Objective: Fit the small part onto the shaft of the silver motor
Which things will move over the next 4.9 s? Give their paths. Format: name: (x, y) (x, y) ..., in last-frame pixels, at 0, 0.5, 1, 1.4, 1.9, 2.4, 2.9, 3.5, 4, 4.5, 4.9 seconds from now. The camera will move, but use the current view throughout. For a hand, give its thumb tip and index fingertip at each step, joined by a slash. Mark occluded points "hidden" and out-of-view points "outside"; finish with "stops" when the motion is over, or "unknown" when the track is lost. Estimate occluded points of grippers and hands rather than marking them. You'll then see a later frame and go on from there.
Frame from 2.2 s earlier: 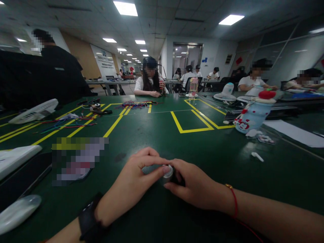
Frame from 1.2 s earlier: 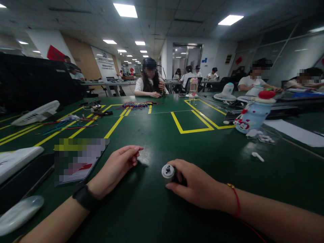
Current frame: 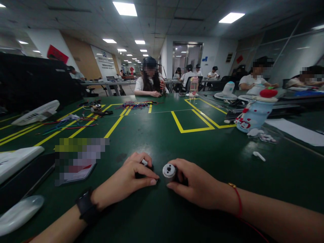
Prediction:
small metal gear: (157, 180) (156, 181) (156, 181) (158, 180) (168, 165) (168, 167) (168, 167) (168, 167) (165, 162) (158, 180) (156, 180)
left hand: (156, 182)/(160, 181) (152, 163)/(157, 162) (141, 152)/(143, 148) (158, 183)/(159, 179) (165, 167)/(173, 162) (160, 163)/(168, 157) (140, 147)/(144, 150) (162, 168)/(170, 163) (161, 161)/(165, 163) (157, 180)/(160, 182) (147, 157)/(149, 160)

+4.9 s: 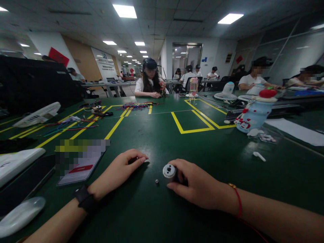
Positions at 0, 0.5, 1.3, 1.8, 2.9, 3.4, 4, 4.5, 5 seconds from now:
small metal gear: (157, 181) (157, 181) (169, 167) (169, 168) (169, 169) (169, 166) (159, 179) stops
left hand: (147, 158)/(149, 161) (148, 168)/(151, 165) (166, 169)/(173, 166) (160, 175)/(172, 167) (154, 161)/(157, 157) (166, 166)/(170, 167) (159, 180)/(161, 180) (145, 158)/(148, 161) (155, 184)/(158, 175)

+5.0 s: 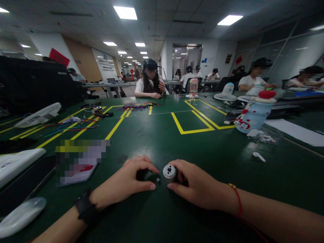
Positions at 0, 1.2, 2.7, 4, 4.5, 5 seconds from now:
small metal gear: (158, 180) (158, 180) (161, 158) (160, 180) (168, 167) (168, 169)
left hand: (156, 184)/(159, 175) (161, 169)/(170, 161) (159, 159)/(162, 159) (158, 184)/(161, 174) (163, 169)/(171, 164) (154, 156)/(158, 150)

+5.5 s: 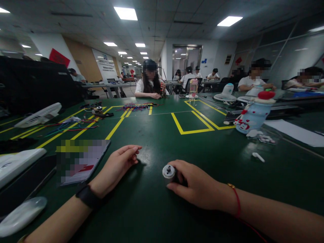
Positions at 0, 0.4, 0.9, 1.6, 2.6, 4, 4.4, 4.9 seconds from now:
small metal gear: (169, 169) (169, 169) (159, 170) (158, 182) (162, 171) (170, 169) (168, 165) (159, 178)
left hand: (138, 147)/(142, 148) (164, 170)/(168, 163) (158, 170)/(162, 171) (143, 159)/(147, 157) (161, 170)/(163, 172) (151, 158)/(152, 156) (165, 165)/(169, 167) (159, 179)/(161, 181)

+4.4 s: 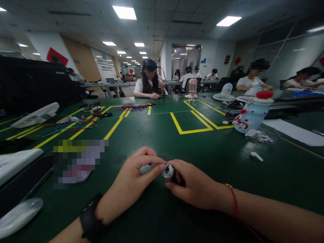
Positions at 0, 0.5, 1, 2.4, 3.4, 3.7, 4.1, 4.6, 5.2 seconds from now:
small metal gear: (167, 165) (157, 179) (157, 179) (157, 179) (168, 168) (161, 162) (159, 180) (157, 180) (162, 165)
left hand: (163, 165)/(167, 167) (157, 179)/(159, 181) (141, 158)/(144, 160) (157, 162)/(160, 161) (167, 170)/(171, 166) (159, 163)/(162, 164) (159, 180)/(163, 180) (143, 159)/(144, 160) (160, 169)/(164, 167)

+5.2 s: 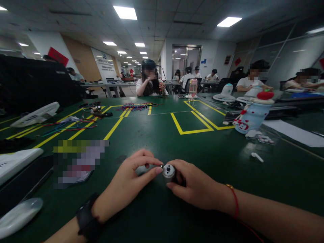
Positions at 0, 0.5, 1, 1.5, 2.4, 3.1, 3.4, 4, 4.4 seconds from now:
small metal gear: (163, 166) (168, 168) (168, 169) (168, 169) (159, 179) (157, 180) (158, 181) (168, 166) (168, 169)
left hand: (160, 170)/(164, 168) (164, 169)/(171, 163) (144, 153)/(146, 155) (160, 176)/(161, 167) (158, 183)/(162, 181) (140, 161)/(143, 159) (157, 184)/(159, 181) (166, 168)/(169, 167) (167, 171)/(173, 166)

